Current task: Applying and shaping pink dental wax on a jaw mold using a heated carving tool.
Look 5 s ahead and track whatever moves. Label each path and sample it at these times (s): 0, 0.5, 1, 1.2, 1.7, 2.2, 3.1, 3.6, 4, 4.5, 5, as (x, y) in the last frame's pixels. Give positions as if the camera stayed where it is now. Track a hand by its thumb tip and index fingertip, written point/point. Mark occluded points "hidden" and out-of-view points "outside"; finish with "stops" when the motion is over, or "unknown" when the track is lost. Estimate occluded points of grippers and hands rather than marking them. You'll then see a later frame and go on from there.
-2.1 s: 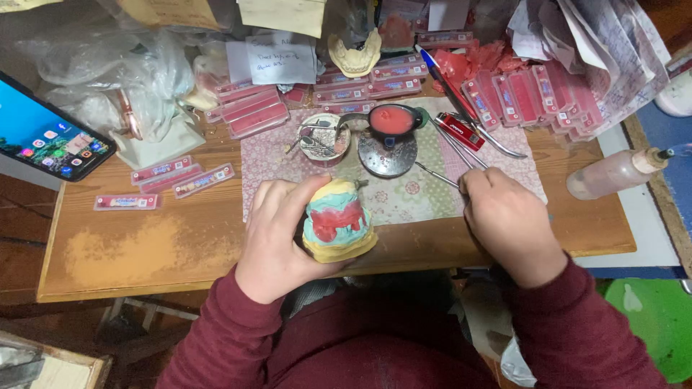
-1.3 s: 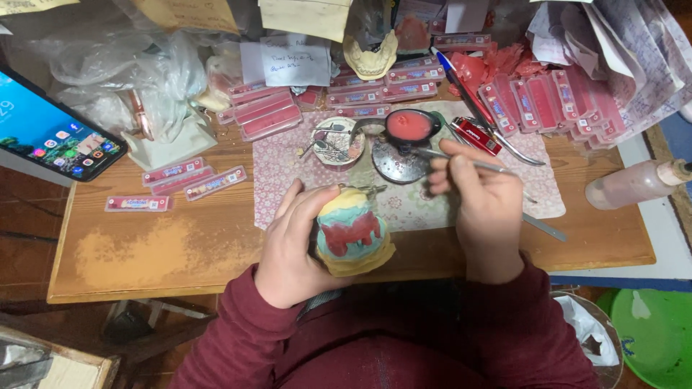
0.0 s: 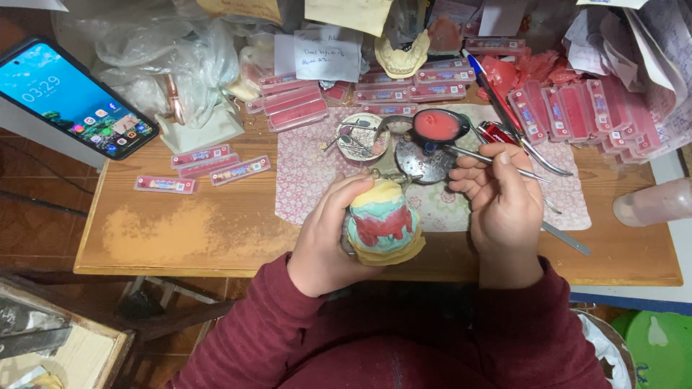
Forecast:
left hand: (389, 256)/(369, 182) (390, 256)/(367, 186) (384, 254)/(358, 181) (387, 251)/(357, 178) (389, 256)/(352, 180) (389, 253)/(349, 181) (391, 253)/(354, 182) (390, 256)/(356, 182) (385, 252)/(351, 174) (381, 255)/(355, 179) (384, 252)/(354, 180)

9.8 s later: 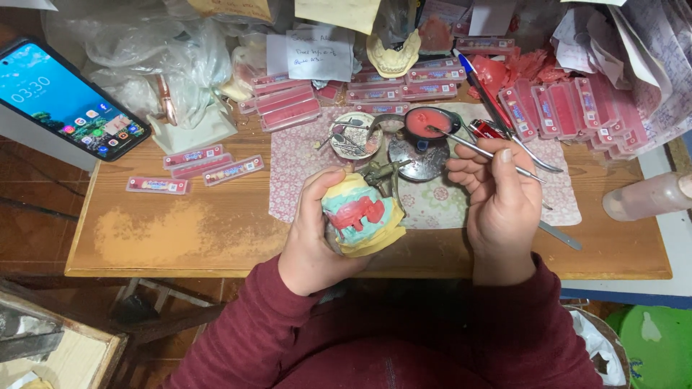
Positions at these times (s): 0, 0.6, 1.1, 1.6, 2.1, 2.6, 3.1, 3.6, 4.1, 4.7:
dental jaw mold with pink wax: (361, 213) (360, 214) (360, 213) (360, 215) (359, 223) (360, 229) (361, 229) (361, 225) (362, 220) (369, 228)
metal wax carving tool: (487, 155) (485, 156) (483, 156) (504, 186) (449, 234) (469, 232) (481, 218) (501, 155) (486, 164) (488, 164)
left hand: (375, 246)/(340, 172) (378, 244)/(337, 173) (377, 244)/(334, 173) (379, 247)/(334, 172) (375, 266)/(344, 179) (372, 272)/(347, 186) (372, 271)/(345, 187) (377, 261)/(345, 185) (377, 258)/(340, 176) (380, 256)/(354, 189)
right hand: (508, 151)/(484, 145) (506, 151)/(482, 147) (503, 151)/(480, 146) (521, 175)/(494, 180) (460, 229)/(446, 227) (468, 230)/(461, 226) (483, 218)/(473, 213) (525, 146)/(494, 142) (498, 153)/(467, 151) (500, 153)/(471, 150)

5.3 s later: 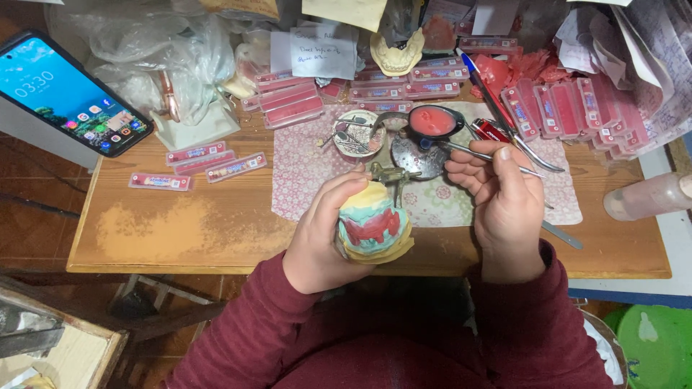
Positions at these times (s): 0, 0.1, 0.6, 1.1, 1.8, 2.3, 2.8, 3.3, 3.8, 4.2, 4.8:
metal wax carving tool: (493, 160) (493, 159) (492, 159) (493, 160) (493, 161) (505, 165) (492, 155) (491, 154) (491, 154) (490, 154) (457, 213)
right hand: (508, 147)/(477, 145) (508, 148)/(476, 146) (507, 149)/(477, 147) (507, 149)/(476, 147) (507, 149)/(477, 148) (524, 156)/(497, 152) (514, 147)/(486, 143) (513, 148)/(483, 143) (512, 149)/(484, 145) (512, 148)/(485, 142) (474, 204)/(451, 213)

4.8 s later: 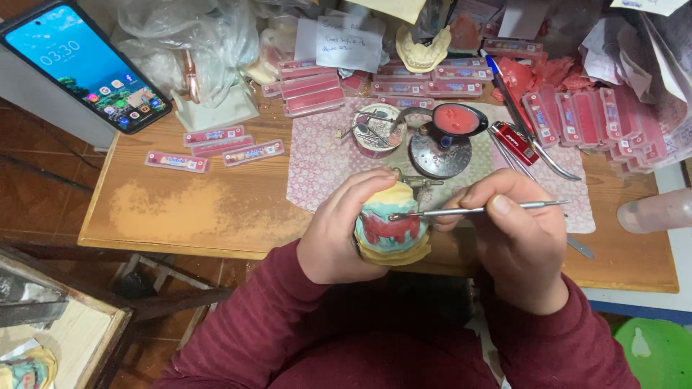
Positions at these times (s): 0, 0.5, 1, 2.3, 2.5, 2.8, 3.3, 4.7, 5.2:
metal wax carving tool: (479, 210) (486, 226) (526, 144) (487, 194) (474, 211) (483, 218) (477, 230) (519, 151) (518, 147)
left hand: (401, 251)/(390, 178) (409, 247)/(391, 178) (404, 246)/(385, 176) (397, 249)/(378, 176) (398, 250)/(378, 177) (400, 252)/(376, 178) (402, 256)/(375, 179) (401, 255)/(369, 176) (399, 255)/(369, 175)
right hand: (499, 201)/(472, 210) (488, 226)/(477, 222) (553, 135)/(523, 132) (510, 184)/(486, 192) (487, 204)/(467, 204) (492, 216)/(476, 218) (475, 232)/(460, 229) (540, 140)/(509, 138) (545, 139)/(511, 134)

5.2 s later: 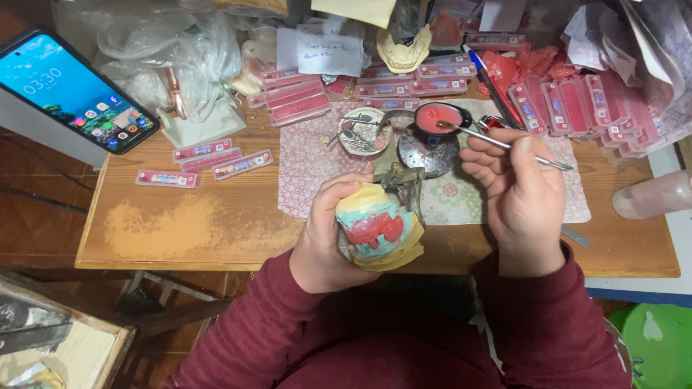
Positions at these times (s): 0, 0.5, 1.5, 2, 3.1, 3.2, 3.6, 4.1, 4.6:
dental jaw mold with pink wax: (378, 226) (381, 230) (377, 230) (367, 229) (368, 215) (370, 214) (368, 210) (380, 209) (387, 201)
metal wax carving tool: (505, 146) (462, 221) (476, 227) (499, 175) (491, 161) stops
left hand: (393, 261)/(355, 184) (395, 263)/(359, 189) (395, 265)/(354, 190) (377, 261)/(346, 185) (380, 234)/(371, 174) (383, 236)/(371, 170) (360, 247)/(372, 166) (362, 236)/(373, 173) (371, 234)/(376, 167)
right hand: (531, 136)/(498, 133) (474, 215)/(452, 219) (480, 228)/(463, 224) (530, 161)/(497, 169) (508, 153)/(482, 148) (508, 154)/(482, 148) (509, 154)/(482, 149) stops

